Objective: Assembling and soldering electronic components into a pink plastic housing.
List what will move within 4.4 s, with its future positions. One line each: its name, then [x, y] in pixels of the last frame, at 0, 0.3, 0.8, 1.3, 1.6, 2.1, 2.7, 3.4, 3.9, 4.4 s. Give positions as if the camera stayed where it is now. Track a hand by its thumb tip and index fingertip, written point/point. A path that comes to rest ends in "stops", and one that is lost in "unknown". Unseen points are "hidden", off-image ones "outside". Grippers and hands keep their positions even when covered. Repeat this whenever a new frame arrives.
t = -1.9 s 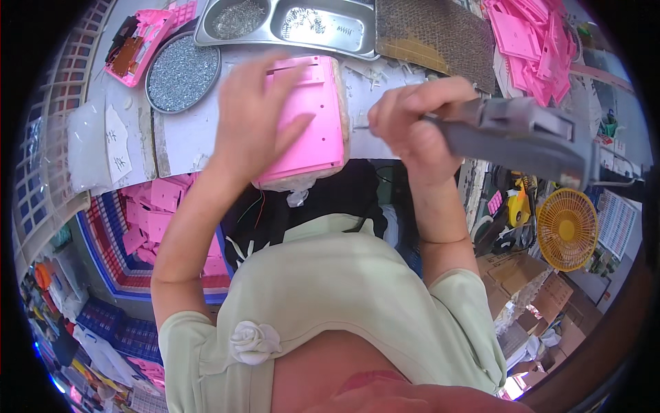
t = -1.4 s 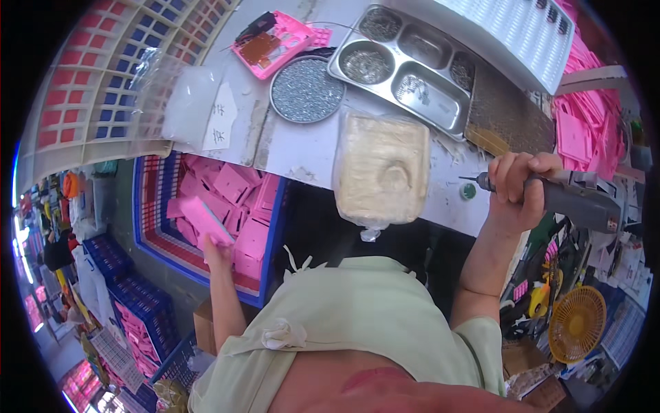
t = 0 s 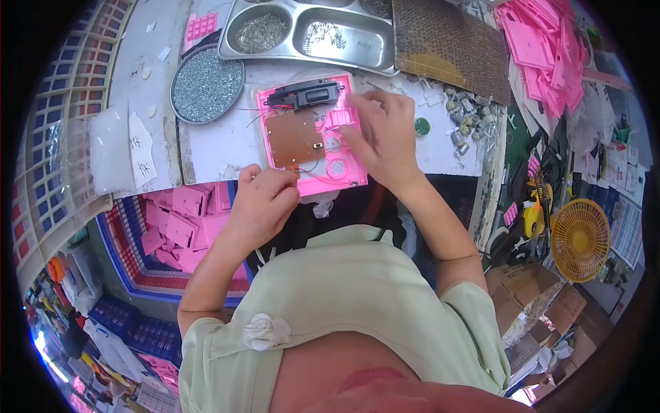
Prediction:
open pink housing with circuit board: [311, 135] [310, 133] [309, 131] [314, 132] [309, 133] [327, 136] [329, 132] [325, 130] [322, 131] [330, 126]
left hand: [293, 199]/[293, 196] [300, 200]/[298, 187] [309, 203]/[313, 194] [289, 232]/[288, 223] [291, 201]/[290, 191] [293, 197]/[294, 188] [298, 195]/[295, 188] [297, 192]/[297, 184] [294, 198]/[293, 187] [343, 49]/[341, 42]
right hand: [342, 132]/[354, 98] [342, 126]/[351, 102] [333, 202]/[320, 166] [295, 202]/[294, 187] [332, 181]/[329, 161] unknown

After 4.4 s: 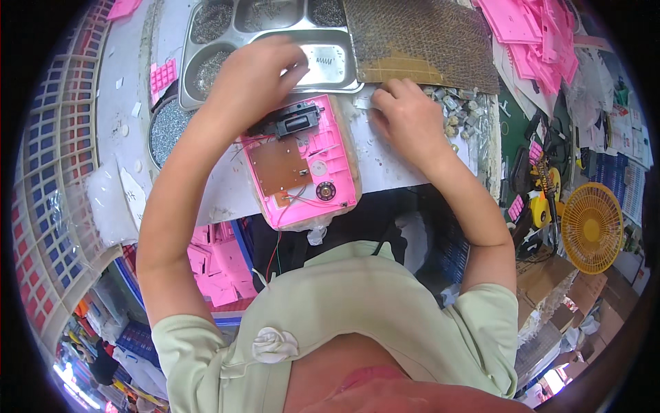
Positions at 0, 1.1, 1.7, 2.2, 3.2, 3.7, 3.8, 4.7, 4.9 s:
white plastic latch piece: hidden [398, 151] [338, 214] [398, 181] [330, 163] [324, 166] [320, 166] [330, 165] [330, 165]
left hand: [300, 74]/[296, 66] [301, 200]/[312, 189] [314, 211]/[323, 201] [327, 148]/[322, 139] [292, 169]/[293, 165] [294, 167]/[294, 164] [295, 168]/[292, 166] [287, 171]/[286, 170] [284, 173]/[282, 173]
right hand: [379, 111]/[379, 100] [376, 148]/[377, 137] [354, 227]/[333, 207] [400, 192]/[390, 167] [349, 168]/[341, 155] [340, 171]/[331, 159] [339, 172]/[329, 160] [515, 59]/[518, 54] [506, 85]/[506, 77]

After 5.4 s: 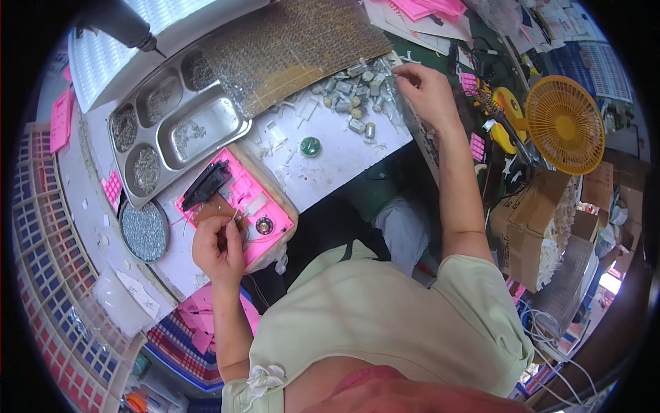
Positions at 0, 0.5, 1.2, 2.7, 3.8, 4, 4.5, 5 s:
small silver DC motor: hidden hidden hidden [301, 164] [344, 162] [342, 162] [345, 164] [354, 167]
left hand: [231, 222]/[228, 222] [224, 217]/[226, 219] [230, 220]/[228, 220] [280, 193]/[268, 173] [312, 72]/[314, 61] [317, 73]/[318, 66] [317, 68]/[316, 68] [331, 73]/[329, 67]
right hand: [399, 80]/[396, 70] [395, 85]/[394, 75] [375, 97]/[373, 85] [303, 176]/[299, 158] [353, 179]/[334, 149] [349, 179]/[329, 150] [352, 183]/[333, 150] [361, 185]/[342, 152]

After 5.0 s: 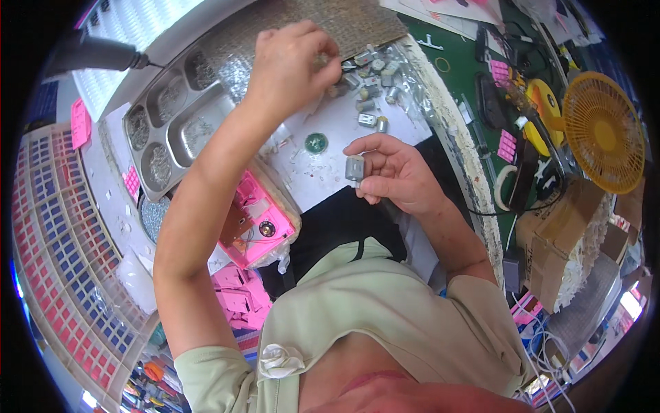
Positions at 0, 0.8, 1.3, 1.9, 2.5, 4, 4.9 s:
small silver DC motor: [355, 168] [364, 201] [357, 197] [360, 194] [341, 136] [269, 226] [266, 254]
left hand: [330, 64]/[328, 57] [353, 47]/[355, 38] [327, 58]/[330, 51] [333, 56]/[331, 52] [324, 33]/[317, 28] [276, 243]/[259, 229] [263, 255]/[247, 254]
right hand: [360, 189]/[343, 152] [368, 223]/[346, 183] [363, 220]/[340, 180] [365, 216]/[343, 174] [345, 151]/[335, 126] [280, 238]/[260, 214] [277, 258]/[258, 248]

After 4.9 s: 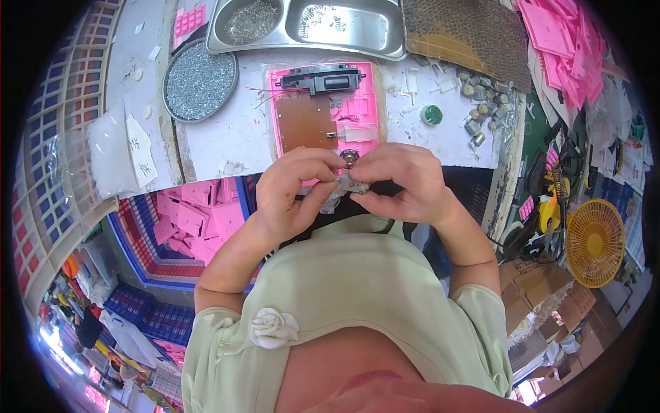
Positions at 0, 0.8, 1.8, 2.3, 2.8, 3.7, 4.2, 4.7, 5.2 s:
small silver DC motor: [355, 185] [341, 162] [360, 108] [362, 106] [362, 106] [357, 107] hidden hidden hidden
left hand: [334, 183]/[327, 172] [327, 169]/[320, 162] [271, 115]/[261, 98] [279, 111]/[273, 92] [283, 116]/[277, 99] [295, 132]/[291, 122] [295, 138]/[291, 128] [290, 131]/[282, 126] [288, 136]/[284, 127]
right hand: [354, 194]/[355, 174] [356, 176]/[353, 161] [372, 117]/[369, 99] [379, 128]/[383, 112] [372, 128]/[374, 122] [371, 118]/[369, 103] [304, 104]/[295, 96] [316, 119]/[307, 112] [313, 118]/[301, 110]

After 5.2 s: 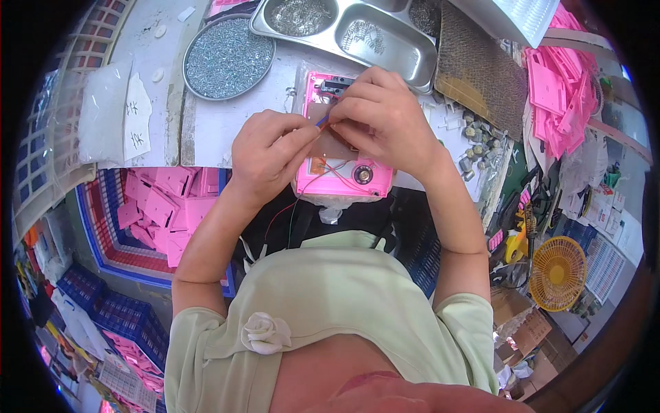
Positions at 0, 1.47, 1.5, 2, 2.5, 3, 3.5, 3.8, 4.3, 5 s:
black-handled soldering iron: [534, 238] [534, 238] [534, 238] [534, 238] [534, 238] [534, 238] [528, 242] [525, 271] [462, 195] [454, 188]
left hand: [309, 139]/[313, 130] [360, 124]/[372, 113] [368, 126]/[381, 114] [372, 125]/[372, 121] [365, 125]/[367, 120] [352, 118]/[354, 115] [367, 127]/[367, 119] [369, 134]/[372, 127] stops
right hand: [341, 129]/[334, 118] [384, 134]/[391, 124] [382, 134]/[389, 124] [398, 125]/[404, 116] [387, 129]/[393, 121] [411, 153]/[423, 138] [527, 248]/[527, 252] [525, 292]/[524, 280] [418, 197]/[435, 186] [413, 195]/[428, 183]

